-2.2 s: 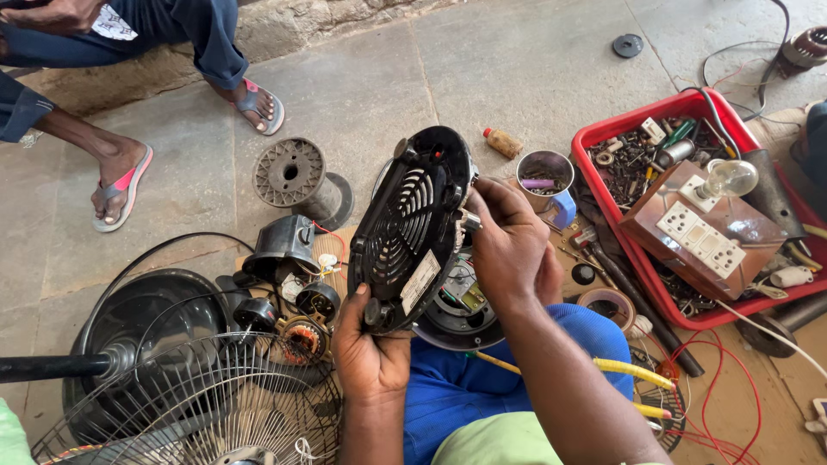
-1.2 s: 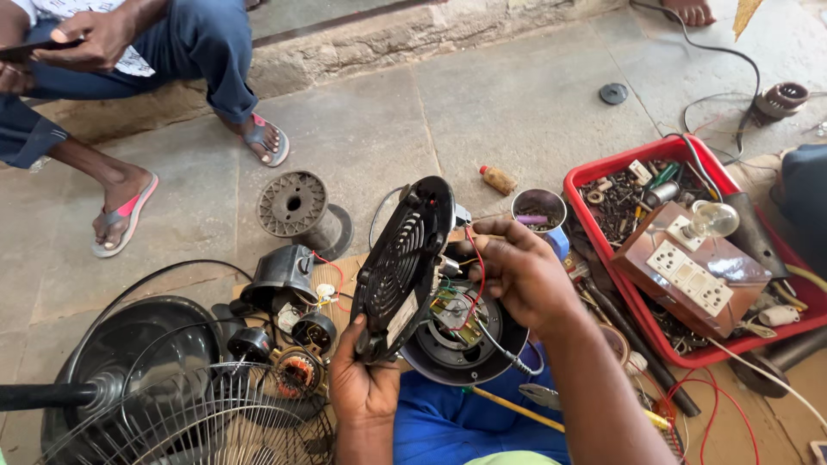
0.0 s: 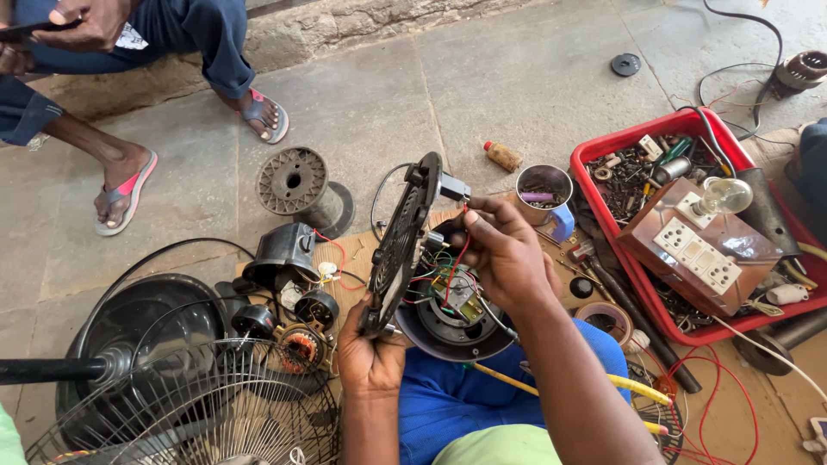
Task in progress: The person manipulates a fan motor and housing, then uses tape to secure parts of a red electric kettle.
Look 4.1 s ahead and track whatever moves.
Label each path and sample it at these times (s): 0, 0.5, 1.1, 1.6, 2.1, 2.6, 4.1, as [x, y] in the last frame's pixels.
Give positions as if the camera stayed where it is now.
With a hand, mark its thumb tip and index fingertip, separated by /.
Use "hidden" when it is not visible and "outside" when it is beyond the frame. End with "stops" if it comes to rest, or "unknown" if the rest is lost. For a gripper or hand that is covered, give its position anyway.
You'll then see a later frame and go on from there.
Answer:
black vented base cover: [402, 243] [417, 237] [404, 243] [412, 242] [389, 253] [311, 287] [400, 280]
left hand: [360, 293]/[367, 285] [375, 294]/[382, 282] [368, 286]/[373, 280] [371, 287]/[377, 280] [345, 318]/[353, 304] [288, 361]/[290, 355] [360, 325]/[363, 324]
right hand: [475, 215]/[471, 206] [475, 201]/[475, 192] [476, 208]/[468, 206] [472, 204]/[468, 202] [507, 213]/[499, 205] [453, 265]/[463, 254] [479, 247]/[481, 234]

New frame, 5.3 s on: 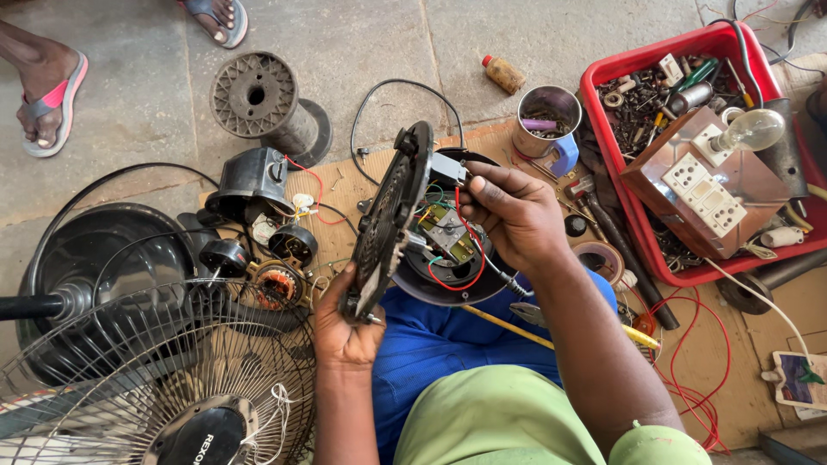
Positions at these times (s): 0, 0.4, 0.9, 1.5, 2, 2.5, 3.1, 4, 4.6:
black vented base cover: [388, 222] [416, 233] [423, 242] [429, 241] [408, 232] [401, 240] [416, 205] [453, 146] [447, 210]
left hand: [348, 266]/[357, 259] [375, 266]/[386, 254] [385, 278]/[387, 264] [393, 256]/[340, 225] [444, 278]/[446, 215] [429, 294]/[445, 236] [453, 261]/[494, 218] [461, 295]/[446, 267] [494, 338]/[472, 281]
right hand: [480, 181]/[469, 167] [499, 181]/[491, 176] [495, 192]/[484, 191] [505, 204]/[500, 198] [492, 229]/[478, 227] [478, 253]/[464, 254] [488, 167]/[487, 162] [535, 139]/[523, 111] [469, 146]/[451, 118]

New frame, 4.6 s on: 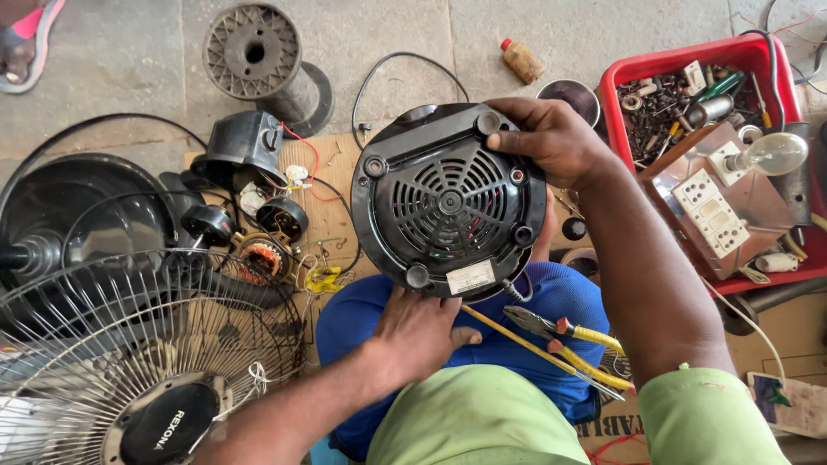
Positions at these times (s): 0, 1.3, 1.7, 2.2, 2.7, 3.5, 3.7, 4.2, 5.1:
black vented base cover: [448, 201] [450, 214] [447, 217] [453, 216] [448, 219] [435, 207] [431, 210] stops
red appliance housing with motor: [448, 213] [448, 213] [445, 218] [456, 212] [450, 218] [441, 210] [434, 213] stops
left hand: [480, 335]/[464, 276] [413, 305]/[370, 248] [416, 280]/[368, 231] [409, 277]/[373, 229] [404, 280]/[370, 238] [371, 228]/[351, 192] [367, 209]/[341, 173] [358, 223]/[346, 233] [351, 232]/[343, 231]
right hand: [479, 138]/[463, 104] [471, 156]/[470, 116] [472, 159]/[465, 136] [473, 150]/[480, 127] [472, 161]/[481, 132] [477, 149]/[482, 115] [486, 163]/[497, 129] [491, 173]/[507, 151] [479, 161]/[497, 145]

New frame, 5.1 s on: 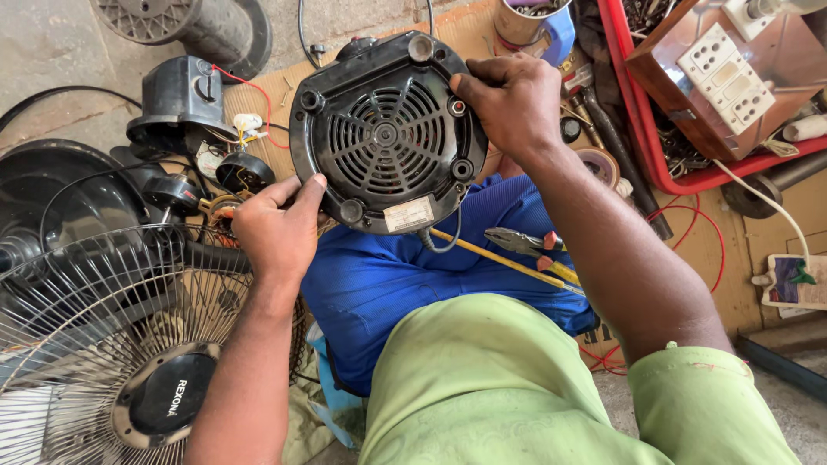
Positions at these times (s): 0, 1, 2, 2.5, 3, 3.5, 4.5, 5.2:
black vented base cover: [386, 134] [389, 139] [384, 129] [384, 129] [384, 129] [384, 129] [355, 195] [391, 194]
red appliance housing with motor: [388, 136] [392, 138] [394, 134] [394, 134] [394, 134] [394, 134] [362, 169] [389, 173]
black power cord with plug: [314, 54] [314, 54] [314, 54] [337, 112] outside outside [749, 129] [745, 112]
left hand: [318, 177]/[311, 176] [325, 153]/[287, 127] [280, 165]/[274, 160] [376, 127]/[372, 109] outside [406, 163]/[342, 49] [327, 191]/[285, 174] [348, 201]/[299, 188]
right hand: [441, 66]/[461, 41] [442, 64]/[453, 20] [612, 98]/[602, 87] [642, 122]/[651, 115] outside outside [710, 120]/[769, 102] [614, 63]/[617, 61]

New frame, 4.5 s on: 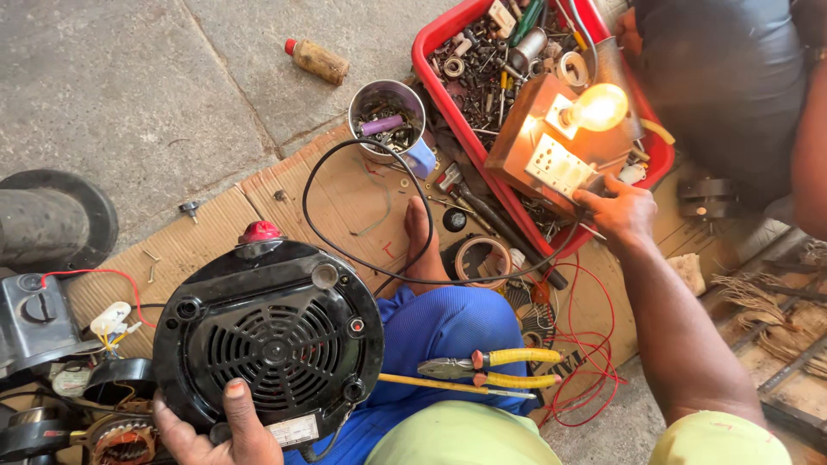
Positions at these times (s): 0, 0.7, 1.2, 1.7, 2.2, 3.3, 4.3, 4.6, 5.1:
black vented base cover: [271, 349] [310, 329] [312, 326] [289, 334] [289, 334] [287, 335] [306, 328] [323, 291] [282, 248]
red appliance housing with motor: [271, 336] [301, 322] [304, 319] [286, 326] [286, 326] [285, 326] [299, 323] [311, 299] [278, 266]
left hand: [238, 379]/[182, 367] [266, 372]/[203, 370] [267, 366]/[205, 366] [249, 369]/[188, 372] [249, 368]/[185, 372] [245, 370]/[186, 375] [261, 363]/[192, 372] [274, 345]/[191, 352] [223, 288]/[148, 287]
right hand: [563, 182]/[599, 158] [477, 168]/[477, 157] [241, 220]/[277, 216] [239, 228]/[259, 218] [239, 230]/[291, 225] [271, 217]/[259, 219] [394, 227]/[380, 201] [432, 256]/[414, 245] [497, 361]/[490, 337]

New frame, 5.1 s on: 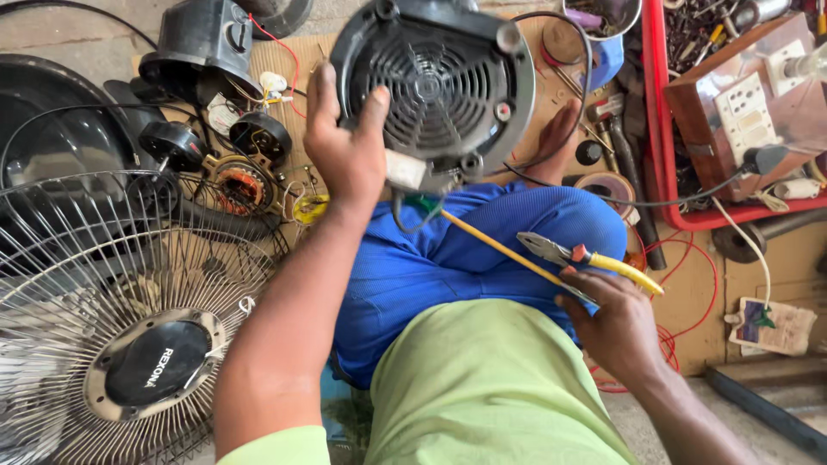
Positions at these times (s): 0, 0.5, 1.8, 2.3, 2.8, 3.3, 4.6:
black vented base cover: [430, 90] [419, 78] [459, 123] [469, 156] [478, 147] stops
red appliance housing with motor: [430, 93] [422, 82] [459, 123] [467, 148] [476, 141] stops
long yellow screwdriver with green handle: [498, 245] [480, 238] [757, 246] [691, 79] outside outside outside
left hand: [383, 83]/[325, 52] [374, 67]/[313, 40] [430, 161]/[366, 104] [428, 114]/[394, 88] [434, 100]/[402, 83] [436, 101]/[405, 81] [434, 98]/[406, 77]
right hand: [558, 300]/[562, 275] [530, 283]/[539, 260] [754, 230]/[725, 213] [765, 57]/[728, 51] outside outside outside

